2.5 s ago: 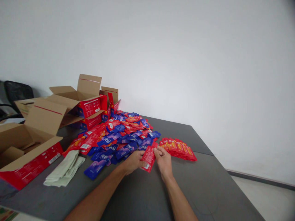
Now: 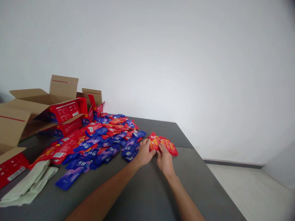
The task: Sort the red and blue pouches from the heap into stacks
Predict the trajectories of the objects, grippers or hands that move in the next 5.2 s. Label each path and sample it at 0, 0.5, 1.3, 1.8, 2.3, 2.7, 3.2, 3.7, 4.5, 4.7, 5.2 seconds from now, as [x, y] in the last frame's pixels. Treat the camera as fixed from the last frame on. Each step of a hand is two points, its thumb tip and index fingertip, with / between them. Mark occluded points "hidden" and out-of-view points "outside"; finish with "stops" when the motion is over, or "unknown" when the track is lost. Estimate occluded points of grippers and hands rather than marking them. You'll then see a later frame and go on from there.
fanned stack of red pouches: [167, 145] [160, 143] [159, 144] [159, 144] [161, 141] [163, 137] [166, 131] [167, 128] [167, 124] stops
right hand: [159, 151]/[157, 144] [168, 151]/[163, 144] [165, 155]/[169, 142] [165, 152]/[166, 141] [166, 146]/[167, 138] [168, 141]/[169, 134] unknown

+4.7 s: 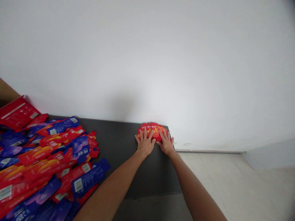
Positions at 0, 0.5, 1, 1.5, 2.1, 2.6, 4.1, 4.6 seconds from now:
left hand: [155, 140]/[152, 130] [149, 147]/[146, 136] [128, 171]/[127, 156] outside/[85, 199] outside outside outside outside
right hand: [158, 141]/[160, 131] [156, 143]/[160, 132] [141, 169]/[143, 154] [97, 213]/[102, 191] outside outside outside outside

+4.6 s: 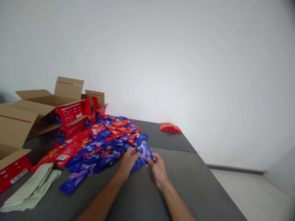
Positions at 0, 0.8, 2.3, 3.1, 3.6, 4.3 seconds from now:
blue pouch: [144, 151] [145, 155] [158, 153] [162, 151] stops
blue pouch: [136, 165] [136, 165] [141, 178] [140, 171] [140, 167] [139, 161]
left hand: [139, 153]/[139, 147] [145, 167]/[147, 160] [139, 178]/[145, 167] [138, 180]/[145, 168] [140, 172]/[144, 165] [137, 152]/[136, 149]
right hand: [147, 158]/[149, 157] [143, 166]/[144, 157] [161, 155]/[159, 153] [162, 162]/[159, 151] [155, 160]/[151, 155] [143, 162]/[143, 167]

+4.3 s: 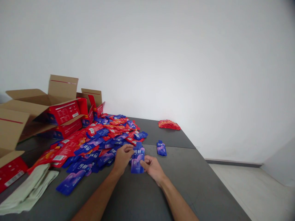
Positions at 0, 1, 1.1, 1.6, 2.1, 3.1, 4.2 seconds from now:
blue pouch: [161, 149] [161, 149] [161, 149] [161, 149] [161, 149] [168, 147] [168, 148]
blue pouch: [138, 159] [143, 150] [142, 150] [154, 144] [158, 146] [162, 146] [161, 148]
left hand: [135, 150]/[134, 147] [142, 156]/[139, 162] [142, 155]/[140, 161] [151, 149]/[152, 150] [154, 151]/[157, 148] [163, 153]/[165, 150] [134, 151]/[135, 151]
right hand: [142, 160]/[142, 165] [143, 159]/[144, 157] [143, 159]/[145, 154] [163, 154]/[161, 148] [163, 156]/[161, 149] [171, 159]/[166, 150] [154, 159]/[149, 153]

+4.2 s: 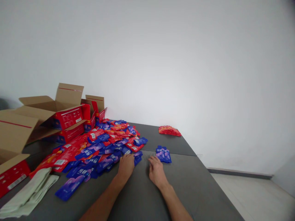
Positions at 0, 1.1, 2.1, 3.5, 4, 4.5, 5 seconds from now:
blue pouch: [136, 155] [139, 161] [139, 169] [143, 156] [148, 153] [152, 153] [156, 152]
left hand: [133, 157]/[135, 157] [135, 156]/[139, 156] [141, 157]/[137, 163] [140, 165]/[140, 159] [147, 161]/[147, 154] unknown
right hand: [152, 165]/[148, 159] [145, 162]/[144, 158] [142, 165]/[144, 170] [145, 164]/[147, 159] [163, 159]/[161, 154] [166, 162]/[163, 156] [168, 165]/[164, 156]

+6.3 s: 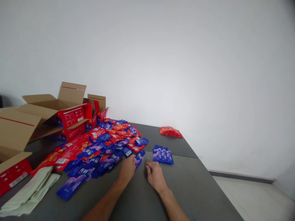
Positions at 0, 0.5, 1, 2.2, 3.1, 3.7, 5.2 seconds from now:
blue pouch: [139, 159] [142, 155] [143, 156] [147, 163] [153, 152] stops
left hand: [135, 158]/[138, 157] [138, 156]/[139, 156] [144, 166]/[143, 164] [143, 168]/[142, 160] [151, 158]/[154, 154] [156, 160]/[158, 155] [131, 146]/[134, 145]
right hand: [149, 166]/[145, 163] [143, 167]/[145, 168] [144, 166]/[145, 170] [153, 159]/[151, 163] [163, 162]/[161, 156] [166, 162]/[163, 157] [155, 163]/[152, 158]

